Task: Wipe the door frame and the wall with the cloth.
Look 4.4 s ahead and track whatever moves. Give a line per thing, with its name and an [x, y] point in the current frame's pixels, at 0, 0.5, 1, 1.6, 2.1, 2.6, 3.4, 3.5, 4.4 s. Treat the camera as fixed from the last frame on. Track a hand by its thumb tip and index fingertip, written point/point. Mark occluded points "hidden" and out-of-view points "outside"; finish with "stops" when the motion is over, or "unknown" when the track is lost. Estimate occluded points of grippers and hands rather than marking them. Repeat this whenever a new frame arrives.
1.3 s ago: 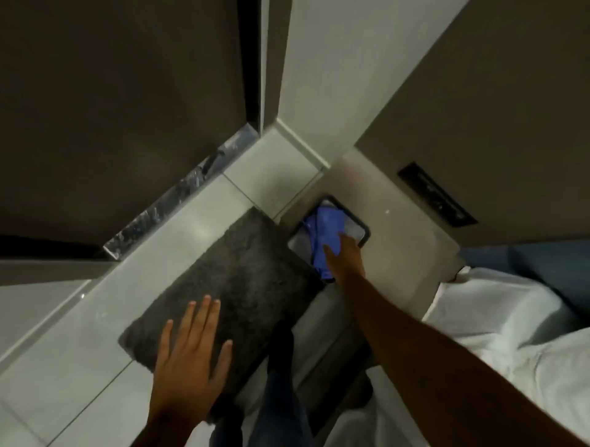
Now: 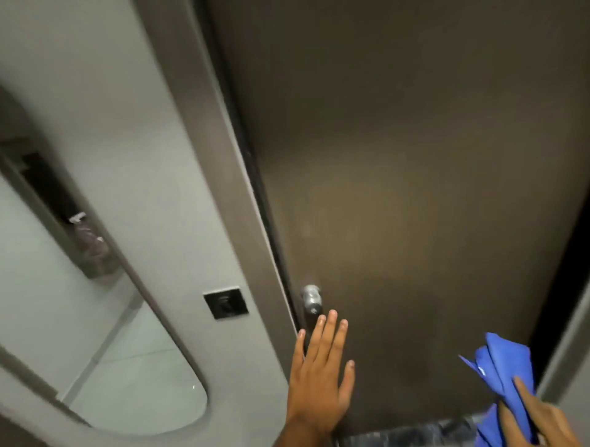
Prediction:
blue cloth: hidden [294, 262] [206, 183] outside [168, 49] [233, 234] [237, 295] [228, 248] [506, 417]
left hand: [344, 358]/[333, 313] [164, 178]/[136, 134] [163, 129]/[148, 86] [164, 129]/[144, 86] [164, 129]/[145, 88] [160, 126]/[145, 89] [161, 124]/[139, 86] [159, 125]/[140, 88] [463, 412]/[460, 364]

